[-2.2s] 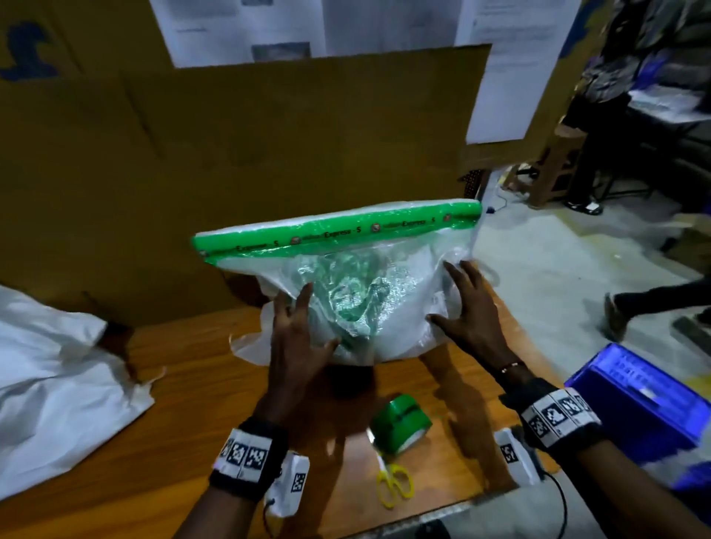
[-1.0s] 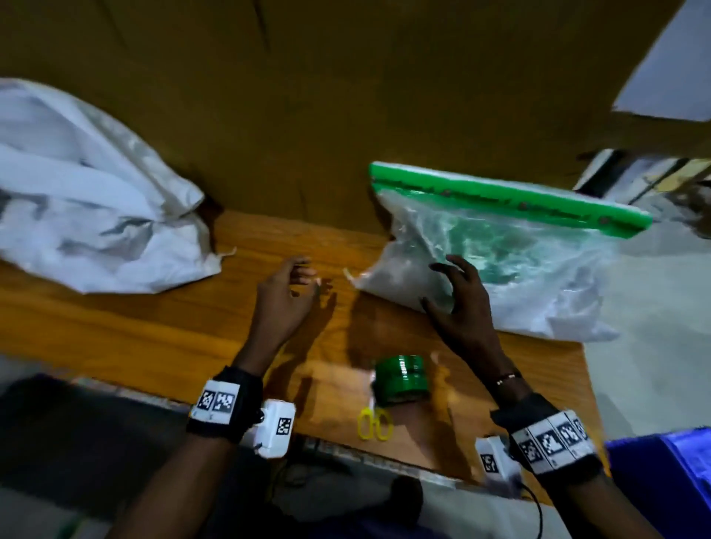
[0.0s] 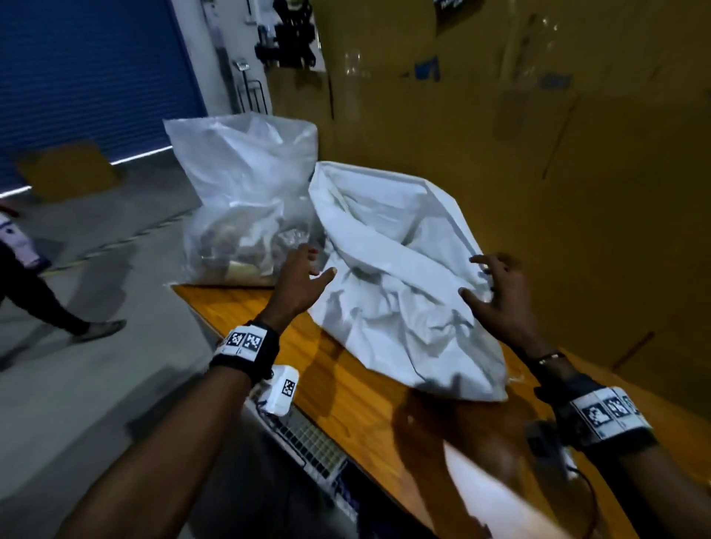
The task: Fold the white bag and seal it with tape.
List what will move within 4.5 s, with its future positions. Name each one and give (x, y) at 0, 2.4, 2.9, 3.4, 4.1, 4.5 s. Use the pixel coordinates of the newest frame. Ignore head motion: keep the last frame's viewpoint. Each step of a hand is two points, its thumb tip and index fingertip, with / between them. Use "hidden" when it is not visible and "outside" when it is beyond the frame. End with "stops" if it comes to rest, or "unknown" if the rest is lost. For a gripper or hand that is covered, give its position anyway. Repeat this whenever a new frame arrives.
white woven sack: (400, 278) (519, 273) (503, 296) (456, 323) (421, 357) (434, 368)
left hand: (335, 271)/(318, 257) (395, 103)/(359, 79) (350, 172)/(339, 157) (314, 245)/(305, 224) (266, 326)/(288, 303) (304, 300)/(304, 294)

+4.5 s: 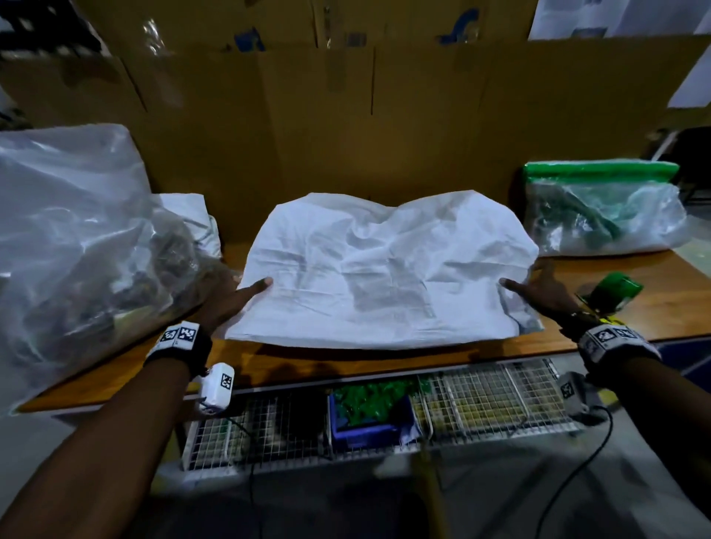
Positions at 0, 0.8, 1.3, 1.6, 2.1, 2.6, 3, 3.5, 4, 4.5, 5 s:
white woven sack: (387, 270) (412, 155) (424, 95) (419, 127) (424, 134) (417, 142) (418, 139) (421, 162) (420, 197) (420, 280) (408, 250)
left hand: (272, 279)/(252, 284) (252, 68)/(254, 63) outside outside/(259, 16) (275, 21)/(259, 10) (257, 15)/(244, 38) (265, 22)/(254, 30) (265, 95)/(258, 85) (269, 222)/(301, 195) (344, 342)/(364, 311) (341, 299)/(363, 271)
right hand: (501, 285)/(528, 270) (590, 83)/(600, 72) outside (545, 2)/outside outside (562, 15)/(584, 21) (568, 3)/(579, 15) (569, 101)/(580, 83) (545, 220)/(533, 203) (515, 340)/(474, 304) (480, 302)/(459, 272)

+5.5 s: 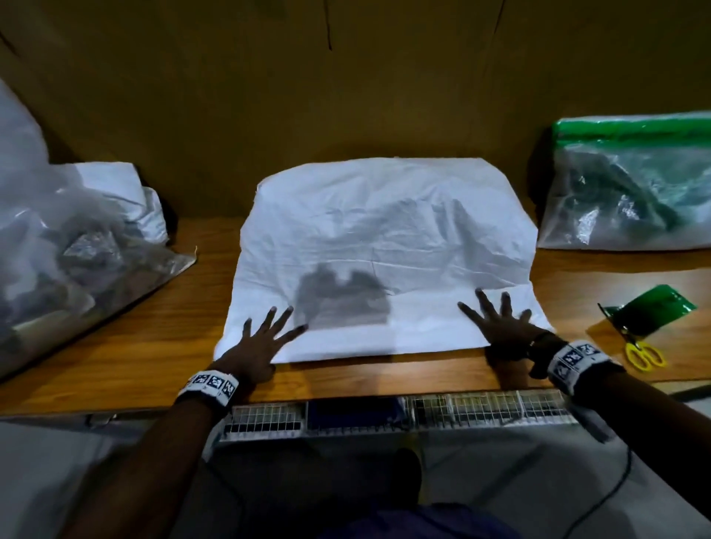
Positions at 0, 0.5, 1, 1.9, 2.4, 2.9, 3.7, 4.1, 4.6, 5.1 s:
white woven sack: (387, 258) (383, 260) (387, 246) (383, 250) (385, 263) (386, 265) (380, 266) stops
left hand: (264, 371)/(305, 326) (346, 317)/(334, 286) (347, 300)/(331, 270) (321, 309)/(311, 282) (305, 326)/(294, 298) (319, 327)/(310, 296) (334, 386)/(332, 372) (332, 374)/(331, 366) (334, 368)/(333, 362) (334, 367)/(325, 359)
right hand: (494, 332)/(473, 292) (378, 323)/(380, 295) (374, 309)/(381, 274) (446, 310)/(449, 284) (438, 329)/(446, 296) (399, 329)/(402, 295) (390, 384)/(386, 370) (389, 374)/(388, 366) (384, 362)/(383, 363) (388, 364)/(389, 362)

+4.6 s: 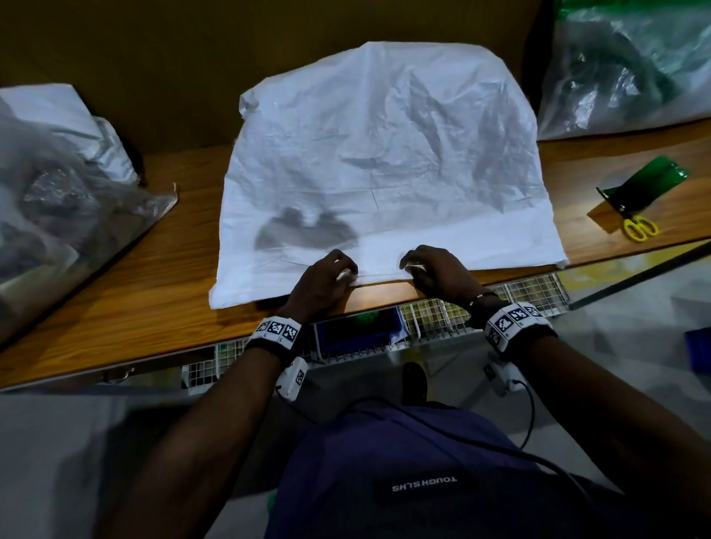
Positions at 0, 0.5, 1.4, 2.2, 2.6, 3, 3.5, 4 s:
left hand: (356, 281)/(353, 276) (354, 282)/(344, 276) (271, 294)/(271, 272) (268, 291)/(266, 282) (257, 283)/(267, 260) (303, 284)/(315, 258) (363, 276)/(378, 262) (404, 255)/(403, 250)
right hand: (406, 267)/(404, 269) (408, 269)/(407, 269) (368, 281)/(374, 275) (371, 278)/(375, 273) (370, 273)/(373, 275) (367, 268)/(377, 260) (426, 257)/(424, 252) (446, 245)/(452, 242)

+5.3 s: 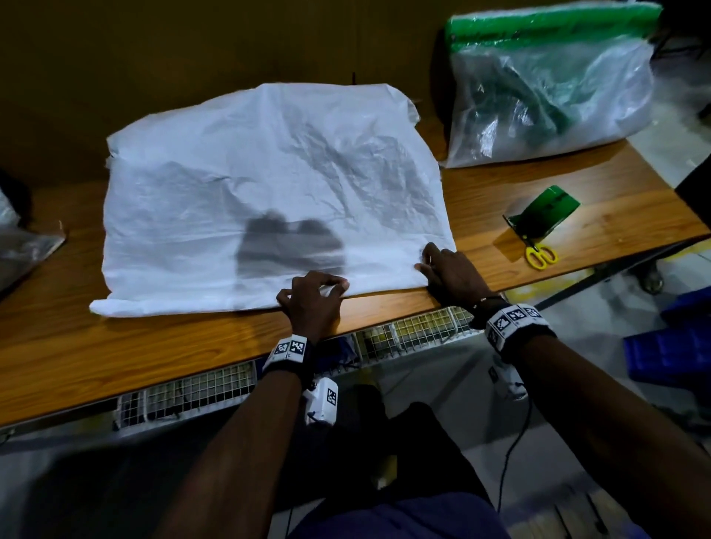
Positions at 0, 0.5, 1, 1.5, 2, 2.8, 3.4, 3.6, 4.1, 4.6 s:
white woven sack: (276, 200) (274, 202) (285, 195) (282, 196) (285, 203) (293, 200) stops
left hand: (345, 281)/(336, 284) (351, 280)/(342, 283) (341, 287)/(340, 285) (345, 292)/(339, 287) (341, 281)/(340, 280) (284, 295)/(275, 288) (221, 303)/(208, 296) (204, 303)/(201, 300) (182, 297)/(169, 290) (176, 295)/(174, 281)
right hand: (417, 263)/(428, 262) (420, 258)/(433, 261) (437, 257)/(439, 262) (429, 272)/(427, 259) (409, 268)/(402, 259) (307, 310)/(300, 278) (249, 333)/(256, 286) (246, 334)/(255, 286) (245, 335)/(248, 289) (186, 354)/(198, 296)

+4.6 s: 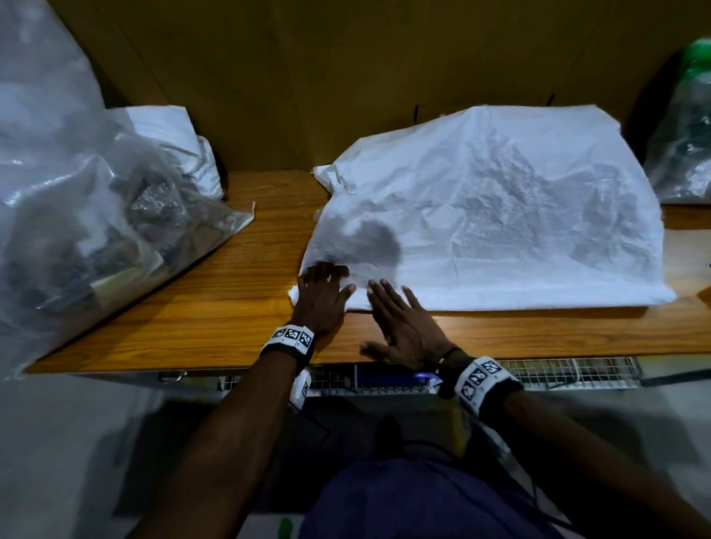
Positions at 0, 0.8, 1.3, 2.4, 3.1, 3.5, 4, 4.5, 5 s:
left hand: (352, 285)/(343, 271) (390, 322)/(380, 283) (416, 318)/(403, 280) (514, 321)/(500, 283) (515, 320)/(501, 283) (513, 321)/(501, 283) (468, 322)/(457, 285) (387, 325)/(380, 287) (320, 316)/(310, 280)
right hand: (364, 344)/(373, 290) (408, 349)/(419, 293) (486, 344)/(498, 289) (566, 334)/(573, 284) (608, 325)/(622, 280) (596, 337)/(622, 280) (522, 343)/(543, 290) (429, 339)/(442, 286) (378, 347)/(391, 293)

